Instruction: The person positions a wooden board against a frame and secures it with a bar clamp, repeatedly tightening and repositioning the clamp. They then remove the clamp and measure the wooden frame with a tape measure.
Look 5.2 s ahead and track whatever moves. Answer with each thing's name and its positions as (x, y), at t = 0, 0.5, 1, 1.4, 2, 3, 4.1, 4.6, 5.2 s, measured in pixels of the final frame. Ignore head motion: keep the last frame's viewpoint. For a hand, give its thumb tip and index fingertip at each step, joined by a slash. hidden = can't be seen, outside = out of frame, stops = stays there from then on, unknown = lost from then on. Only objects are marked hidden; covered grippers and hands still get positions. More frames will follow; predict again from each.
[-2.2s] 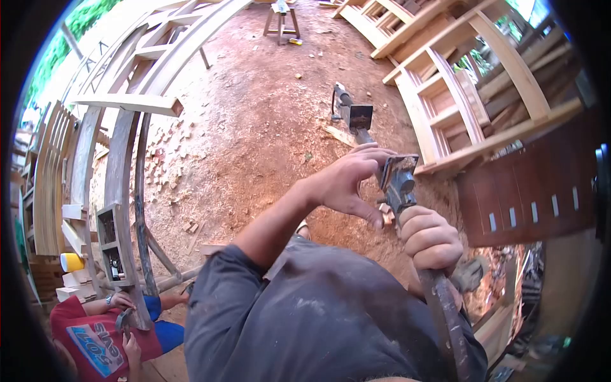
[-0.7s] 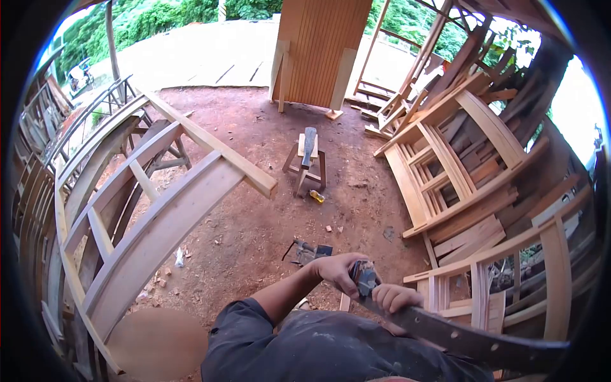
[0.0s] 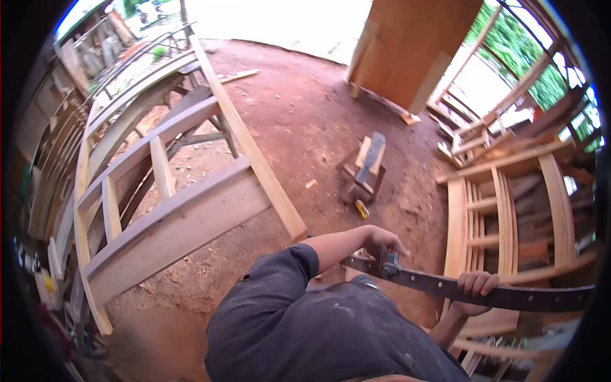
long metal bar clamp: (449, 288) (454, 153) (379, 77) (318, 46) (238, 45) (201, 77) (213, 63) (218, 53) (212, 63)
left hand: (409, 244)/(400, 259) (385, 170)/(381, 168) (338, 118)/(335, 116) (319, 100)/(315, 102) (270, 62)/(268, 66) (245, 70)/(246, 71) (230, 64)/(230, 64) (215, 79)/(215, 76) (226, 55)/(228, 51)
right hand: (503, 283)/(484, 290) (477, 130)/(458, 139) (375, 53)/(364, 71) (317, 36)/(310, 53) (263, 31)/(269, 41) (219, 47)/(226, 53) (251, 39)/(250, 43) (258, 37)/(255, 42) (296, 37)/(293, 40)

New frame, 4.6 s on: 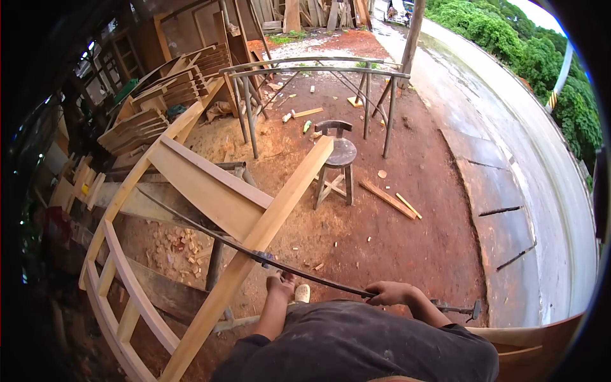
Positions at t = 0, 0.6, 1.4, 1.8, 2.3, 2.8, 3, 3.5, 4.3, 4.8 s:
long metal bar clamp: (282, 267) (268, 265) (246, 248) (229, 239) (217, 225) (205, 220) (213, 225) (223, 233) (227, 236) (214, 239)
small metal clamp pin: (283, 277) hidden hidden hidden hidden hidden (156, 201) (195, 241) hidden hidden
left hand: (277, 267)/(280, 263) (300, 273)/(303, 275) (226, 230)/(230, 230) (207, 218)/(208, 217) (183, 204)/(183, 199) (163, 203)/(164, 197) (149, 201)/(152, 197) (188, 236)/(192, 234) (219, 257)/(217, 258) (218, 255)/(217, 256)
right hand: (369, 301)/(364, 295) (434, 327)/(428, 322) (393, 312)/(390, 307) (352, 304)/(351, 297) (321, 285)/(321, 276) (298, 280)/(298, 269) (299, 285)/(299, 274) (296, 280)/(297, 272) (330, 295)/(333, 296) (291, 289)/(297, 290)

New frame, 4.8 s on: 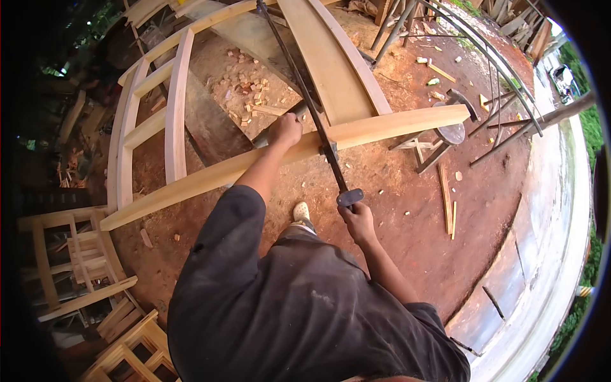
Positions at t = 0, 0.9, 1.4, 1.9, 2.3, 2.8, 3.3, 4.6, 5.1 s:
long metal bar clamp: (307, 100) (311, 97) (326, 103) (315, 99) (310, 97) (314, 103) (317, 103) (288, 86) (284, 82)
left hand: (297, 118)/(294, 118) (305, 116)/(302, 123) (313, 109)/(304, 116) (324, 114)/(313, 116) (330, 115)/(317, 114) (333, 116)/(328, 113) (333, 114)/(329, 110) (328, 111)/(320, 111) (318, 99)/(317, 108)
right hand: (341, 203)/(344, 208) (381, 219)/(372, 216) (371, 225)/(354, 232) (351, 206)/(345, 216) (401, 210)/(392, 207) (391, 219)/(391, 205) (392, 230)/(390, 210) (423, 238)/(397, 226) (358, 222)/(341, 221)

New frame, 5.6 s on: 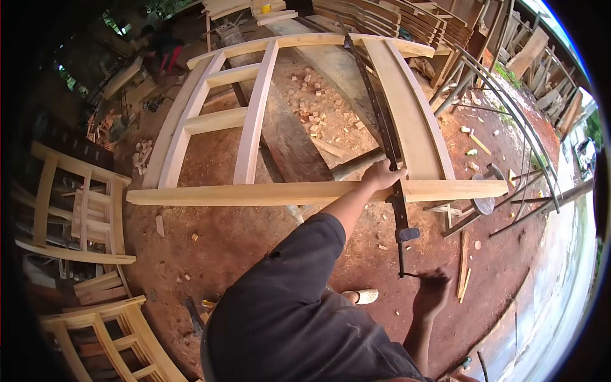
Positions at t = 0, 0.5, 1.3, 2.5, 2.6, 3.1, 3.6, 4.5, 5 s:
long metal bar clamp: (387, 143) (387, 140) (389, 150) (365, 146) (358, 136) (402, 109) stops
round wooden stool with low backrest: (483, 196) (483, 196) (483, 196) (483, 196) (483, 196) (483, 196) (483, 196) (486, 192) (508, 192)
small metal clamp pin: hidden hidden hidden hidden hidden (456, 154) (490, 170) hidden hidden
left hand: (404, 168)/(392, 161) (404, 167)/(389, 169) (405, 167)/(390, 172) (383, 157)/(375, 160) (373, 156)/(358, 152) (461, 153)/(453, 153) (493, 167)/(488, 170) (501, 232)/(496, 236) (494, 232)/(487, 236)
right hand: (442, 277)/(433, 268) (430, 282)/(413, 270) (395, 283)/(386, 276) (404, 361)/(401, 358) (409, 365)/(409, 366) (499, 260)/(495, 260) (511, 225)/(508, 226) (494, 187)/(491, 185) (516, 201)/(514, 201)

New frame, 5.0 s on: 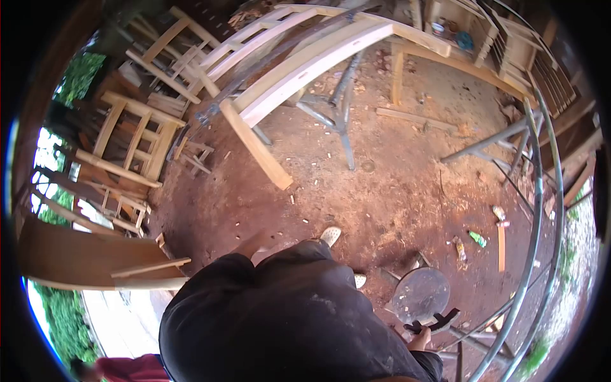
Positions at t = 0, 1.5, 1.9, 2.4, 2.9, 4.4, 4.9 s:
long metal bar clamp: (263, 67) (263, 67) (318, 43) (324, 49) (328, 41) stops
small metal clamp pin: hidden (414, 38) (398, 26) hidden hidden (368, 16) (372, 15)
left hand: (278, 240)/(275, 236) (386, 35)/(385, 37) (331, 20)/(332, 23) (328, 19)/(333, 19) (327, 14)/(334, 17) (324, 21)/(329, 23) (320, 23)/(324, 24)
right hand: (422, 323)/(423, 320) (411, 28)/(408, 31) (389, 19)/(391, 23) (352, 22)/(356, 23) (351, 16)/(356, 19) (364, 14)/(368, 17) (367, 11)/(371, 12)

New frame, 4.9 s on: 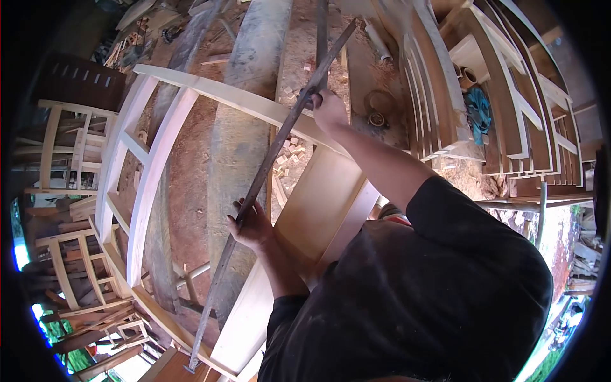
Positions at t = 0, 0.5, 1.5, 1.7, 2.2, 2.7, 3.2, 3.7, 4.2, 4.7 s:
long metal bar clamp: (253, 193) (245, 203) (235, 217) (235, 217) (234, 220) (226, 241) (220, 255) (216, 280) (235, 308) (274, 262)
small metal clamp pin: (323, 99) (331, 88) hidden hidden hidden hidden hidden hidden hidden hidden
left hand: (226, 216)/(234, 202) (227, 216)/(232, 203) (227, 215)/(233, 213) (228, 215)/(234, 211) (228, 215)/(233, 211) (229, 215)/(233, 211) (236, 216)/(235, 214) (204, 271)/(209, 273) (226, 302)/(228, 304) (240, 303)/(246, 301)
right hand: (311, 95)/(319, 93) (335, 84)/(332, 87) (322, 96)/(319, 100) (318, 99)/(317, 105) (317, 94)/(318, 102) (311, 86)/(312, 95) (293, 70)/(291, 81) (299, 72)/(299, 77) (337, 75)/(336, 78) (352, 95)/(355, 97)

